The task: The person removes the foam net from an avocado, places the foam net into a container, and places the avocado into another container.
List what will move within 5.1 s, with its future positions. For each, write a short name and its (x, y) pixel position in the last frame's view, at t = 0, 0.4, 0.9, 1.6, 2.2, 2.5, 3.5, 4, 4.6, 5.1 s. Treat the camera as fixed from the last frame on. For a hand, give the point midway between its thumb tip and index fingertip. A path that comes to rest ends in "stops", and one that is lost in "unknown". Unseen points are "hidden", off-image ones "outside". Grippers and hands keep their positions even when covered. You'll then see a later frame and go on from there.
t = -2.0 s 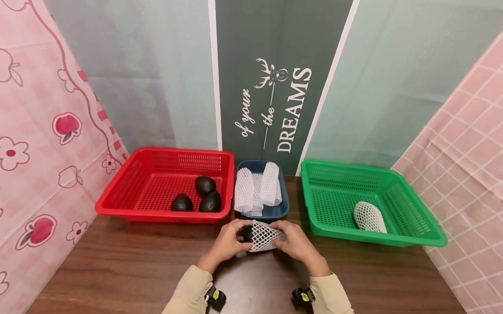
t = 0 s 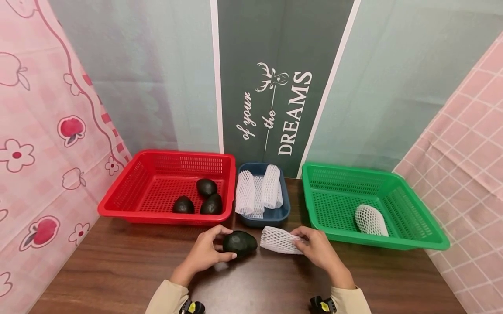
dark green avocado: (240, 244) (234, 245) (228, 244) (214, 241) (202, 239) (201, 239) (192, 225) (189, 214) (188, 201) (185, 195)
white foam net sleeve: (281, 241) (281, 239) (281, 231) (275, 193) (265, 184) stops
left hand: (238, 248) (233, 250) (225, 250) (211, 248) (200, 246) (199, 246) (190, 232) (185, 220) (181, 205) (178, 206)
right hand: (298, 242) (298, 243) (296, 229) (291, 197) (282, 185) (281, 187) (268, 198) (251, 204) (237, 208) (240, 208)

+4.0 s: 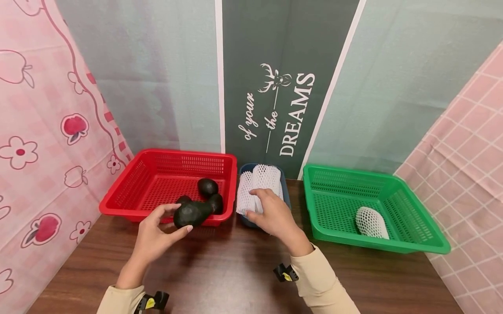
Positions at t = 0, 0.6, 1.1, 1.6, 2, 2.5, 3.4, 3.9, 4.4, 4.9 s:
dark green avocado: (193, 214) (192, 200) (190, 194) stops
left hand: (187, 220) (182, 204) (180, 205) (194, 215) (207, 217) (214, 217) (236, 220) (244, 222) (252, 224) (257, 226)
right hand: (252, 204) (239, 208) (241, 208) (253, 214) (269, 218) (283, 220) (310, 217) (326, 215) (341, 217) (353, 218)

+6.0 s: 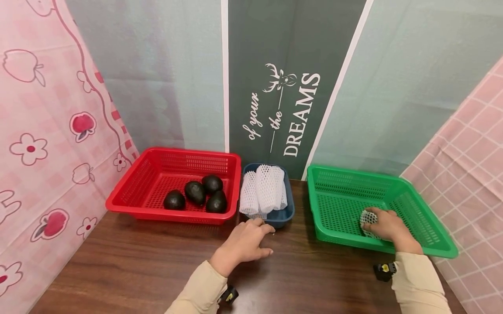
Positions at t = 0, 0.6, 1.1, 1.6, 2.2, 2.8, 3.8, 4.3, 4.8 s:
dark green avocado: (371, 221) (370, 221) (370, 221) (376, 214) (372, 211) (353, 205) (329, 205) (312, 207) (295, 211)
white foam net sleeve: (369, 220) (367, 219) (366, 220) (375, 213) (370, 208) (350, 199) (325, 199) (309, 201) (293, 207)
left hand: (278, 244) (279, 247) (277, 248) (277, 234) (269, 235) (257, 231) (235, 228) (225, 231) (219, 237)
right hand: (373, 220) (369, 220) (371, 221) (374, 209) (371, 211) (357, 206) (333, 206) (319, 206) (303, 211)

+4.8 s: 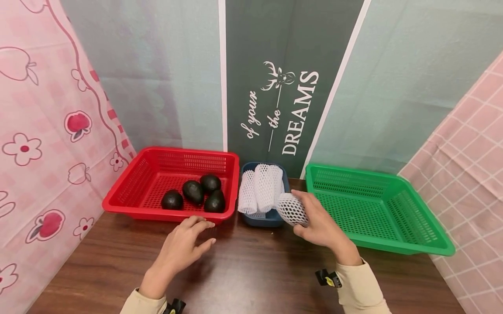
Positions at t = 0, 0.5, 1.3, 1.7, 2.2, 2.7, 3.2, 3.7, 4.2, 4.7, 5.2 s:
dark green avocado: (293, 211) (283, 219) (274, 229) (278, 230) (272, 241) (263, 240) (264, 238) stops
white foam net sleeve: (292, 210) (283, 218) (274, 229) (278, 230) (272, 240) (263, 240) (265, 238) (266, 238) (268, 239) stops
left hand: (217, 237) (220, 240) (233, 242) (236, 244) (237, 243) (241, 241) (239, 243) (239, 243) (241, 242) (246, 239) (254, 239)
right hand: (301, 211) (291, 219) (281, 232) (286, 232) (280, 244) (269, 244) (275, 241) (276, 238) (281, 240) (285, 241) (287, 243)

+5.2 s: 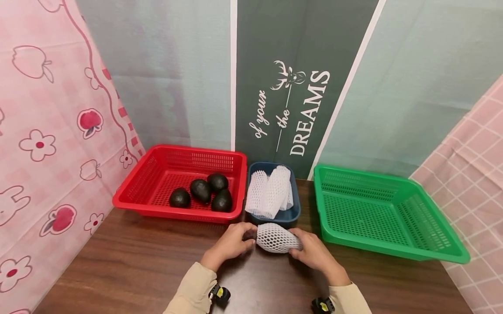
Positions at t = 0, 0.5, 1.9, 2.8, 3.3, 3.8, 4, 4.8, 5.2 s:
dark green avocado: (274, 238) (275, 239) (265, 241) (254, 241) (256, 240) (254, 241) (248, 243) (239, 241) (231, 239)
left hand: (260, 239) (264, 242) (262, 244) (255, 244) (260, 243) (258, 245) (254, 246) (244, 244) (236, 242)
right hand: (294, 244) (297, 244) (300, 247) (298, 244) (286, 243) (286, 244) (291, 243) (302, 242) (300, 229)

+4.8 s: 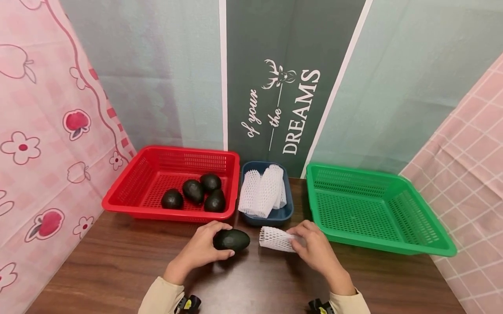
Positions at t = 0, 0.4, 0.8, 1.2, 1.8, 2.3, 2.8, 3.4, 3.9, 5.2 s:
dark green avocado: (232, 241) (224, 239) (215, 241) (206, 240) (200, 239) (195, 237) (191, 235) stops
white foam net sleeve: (278, 239) (274, 230) (267, 212) (255, 202) (253, 199) (264, 181) (283, 184) (292, 192) (290, 194) (280, 195)
left hand: (237, 244) (229, 242) (219, 245) (211, 244) (203, 242) (197, 240) (193, 239) stops
right hand: (295, 240) (293, 227) (283, 210) (271, 201) (267, 197) (282, 180) (302, 183) (312, 190) (308, 193) (295, 195)

